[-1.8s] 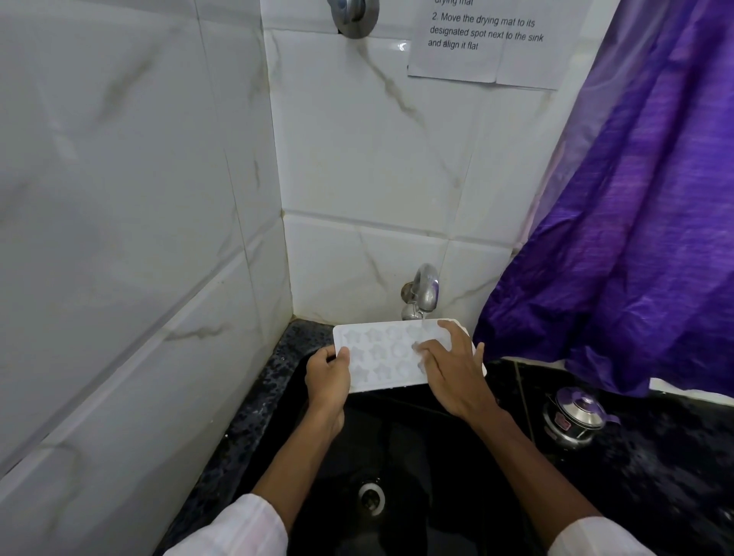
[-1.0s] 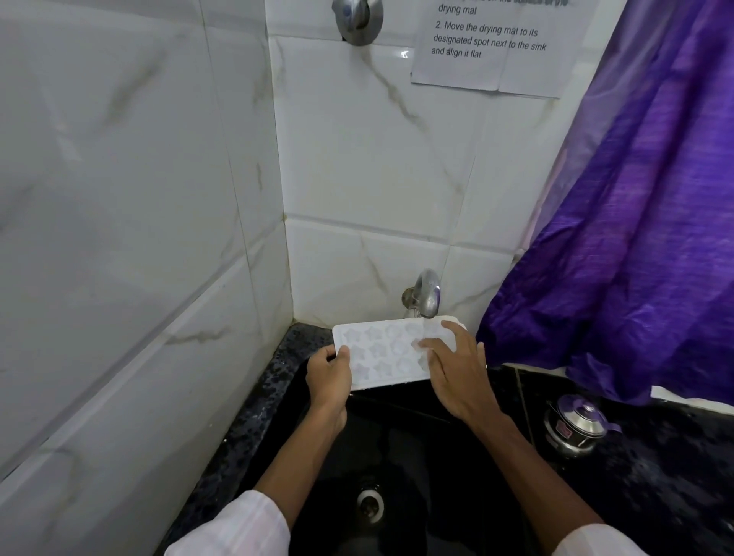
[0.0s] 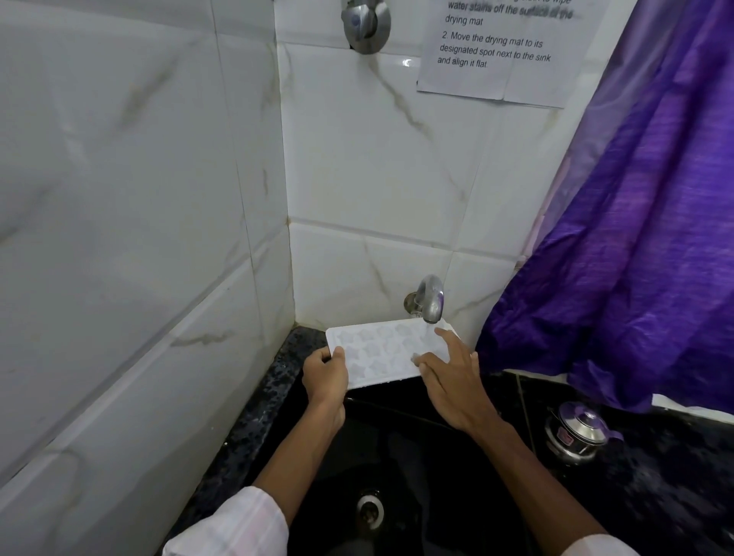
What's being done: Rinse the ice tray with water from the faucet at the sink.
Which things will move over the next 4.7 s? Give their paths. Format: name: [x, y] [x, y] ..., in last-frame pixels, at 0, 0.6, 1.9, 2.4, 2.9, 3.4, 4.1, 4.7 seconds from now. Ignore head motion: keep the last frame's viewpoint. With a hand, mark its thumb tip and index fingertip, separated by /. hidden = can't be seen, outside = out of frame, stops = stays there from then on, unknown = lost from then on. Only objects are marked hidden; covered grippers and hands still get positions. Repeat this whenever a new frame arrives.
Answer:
white ice tray: [397, 351] [393, 371] [410, 396] [424, 386] [425, 403] [401, 441] [400, 436] [383, 427]
left hand: [336, 350]/[343, 350] [330, 366]/[339, 369] [343, 390]/[340, 397] [352, 379]/[353, 374] [355, 392]/[354, 386] [334, 415]/[338, 415] [328, 414]/[335, 413] [315, 405]/[321, 406]
right hand: [425, 362]/[414, 362] [461, 366]/[462, 356] [478, 416]/[481, 409] [495, 403]/[497, 399] [497, 419]/[498, 409] [498, 401]/[491, 400] [419, 325]/[411, 332] [459, 374]/[459, 375]

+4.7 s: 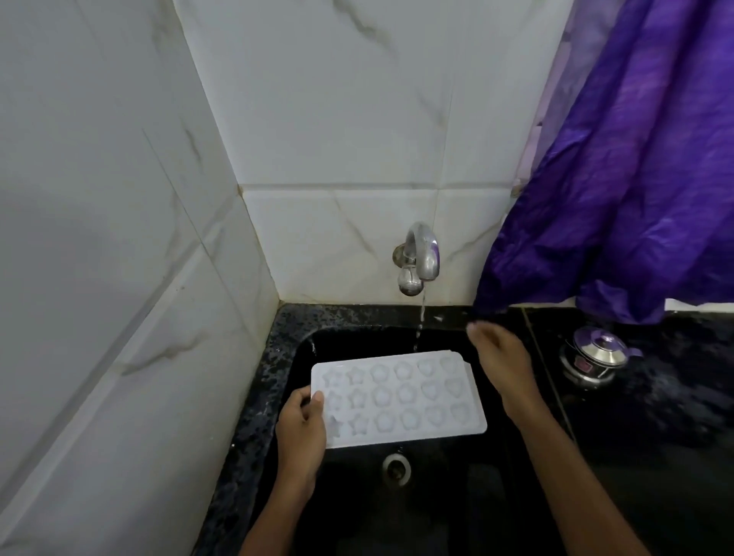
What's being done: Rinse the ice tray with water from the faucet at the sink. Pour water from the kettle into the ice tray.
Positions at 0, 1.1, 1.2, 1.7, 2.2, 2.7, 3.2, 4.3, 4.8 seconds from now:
white ice tray: [396, 398] [481, 430] [485, 443] [607, 453] [654, 467] stops
small steel kettle: [594, 358] [594, 358] [594, 358] [594, 358] [594, 358] [594, 358] [594, 358] [597, 355] [615, 355]
left hand: [317, 391]/[325, 390] [399, 449]/[405, 440] [411, 457]/[415, 451] [527, 463]/[523, 439] [584, 485]/[575, 451] [576, 474]/[559, 447] [595, 444]/[594, 426] [624, 380]/[590, 351] [587, 410]/[572, 391]
right hand: [467, 326]/[466, 326] [591, 445]/[583, 433] [593, 449]/[584, 437] [720, 463]/[712, 444] outside outside [731, 463]/[720, 435] [630, 342]/[629, 364] [640, 337]/[671, 362]

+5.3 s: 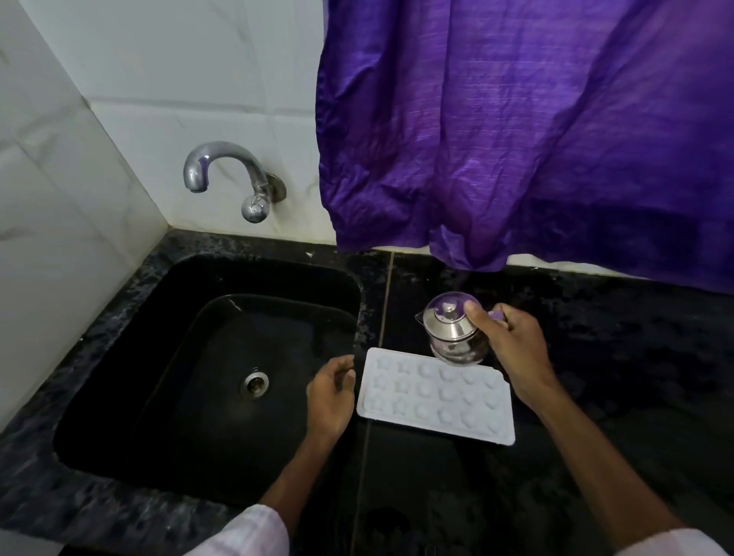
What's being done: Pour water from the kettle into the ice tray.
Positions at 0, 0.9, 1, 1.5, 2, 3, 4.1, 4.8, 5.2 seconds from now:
small steel kettle: [456, 329] [426, 360] [423, 359] [422, 359] [420, 356] [421, 377] [413, 398] [414, 400] [427, 406]
left hand: [349, 373]/[351, 359] [351, 387]/[359, 365] [352, 388]/[362, 366] [353, 388]/[364, 368] [353, 388]/[364, 369] [355, 389]/[363, 370] stops
right hand: [467, 306]/[493, 331] [431, 337]/[470, 361] [427, 335]/[466, 360] [425, 335]/[462, 359] [424, 332]/[459, 356] [423, 354]/[462, 379] [414, 378]/[459, 404] [417, 380]/[461, 409] [429, 385]/[475, 415]

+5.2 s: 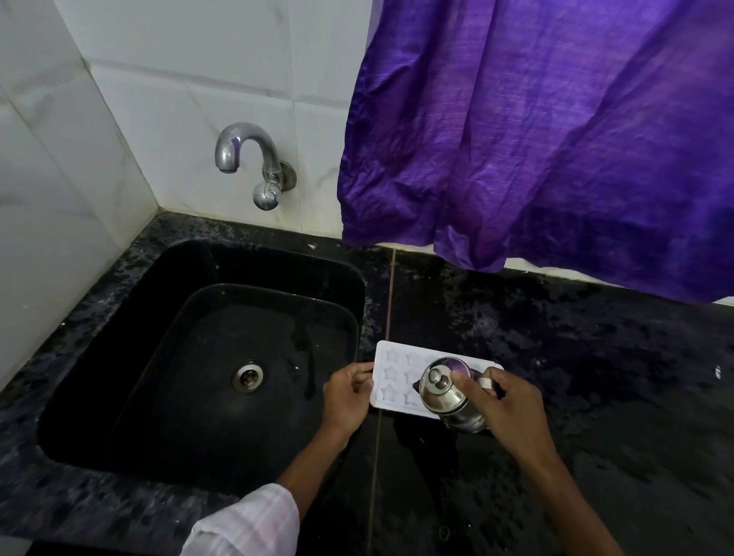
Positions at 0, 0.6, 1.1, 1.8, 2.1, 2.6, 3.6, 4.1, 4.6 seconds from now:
small steel kettle: [453, 394] [462, 399] [465, 397] [467, 394] [468, 382] [466, 375] [467, 360] [466, 353] [473, 356]
right hand: [454, 374]/[499, 402] [467, 381]/[507, 410] [467, 379]/[509, 408] [471, 373]/[510, 404] [471, 362]/[509, 391] [467, 355]/[503, 380] [468, 339]/[499, 366] [468, 333]/[501, 359] [476, 336]/[508, 363]

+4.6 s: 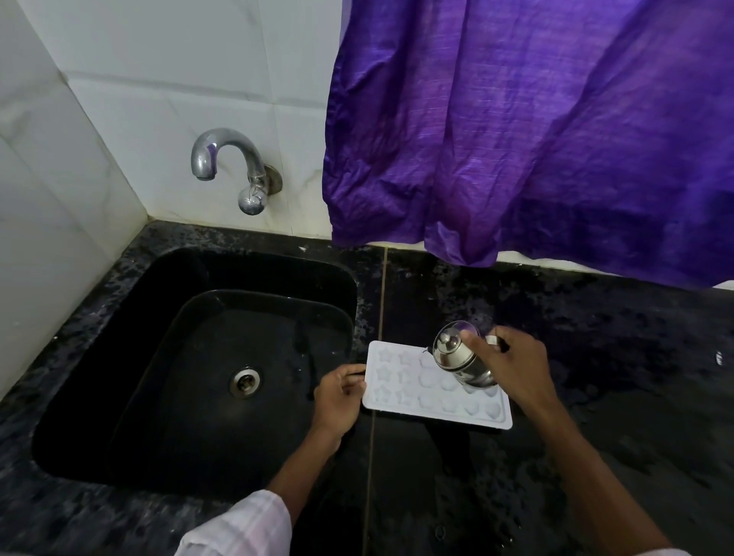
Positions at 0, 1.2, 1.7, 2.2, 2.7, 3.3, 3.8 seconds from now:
small steel kettle: [463, 353] [480, 360] [480, 377] [480, 377] [480, 382] [480, 394] [480, 394]
right hand: [465, 332]/[499, 359] [482, 337]/[515, 367] [482, 356]/[515, 385] [481, 358]/[516, 386] [484, 363]/[519, 393] [481, 375]/[521, 404] [481, 376]/[521, 404]

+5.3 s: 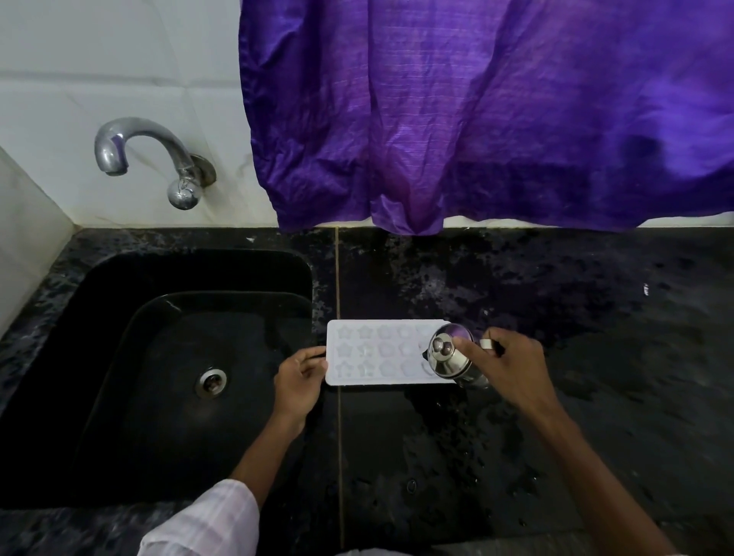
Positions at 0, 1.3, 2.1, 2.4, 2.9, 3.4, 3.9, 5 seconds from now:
small steel kettle: [458, 355] [453, 332] [454, 329] [451, 326] [448, 318] [452, 317] [464, 319] [471, 319]
right hand: [456, 340]/[497, 363] [450, 313]/[485, 334] [452, 311]/[489, 332] [450, 305]/[484, 326] [443, 299]/[479, 319] [450, 295]/[484, 317] [462, 298]/[495, 320] [469, 297]/[499, 320]

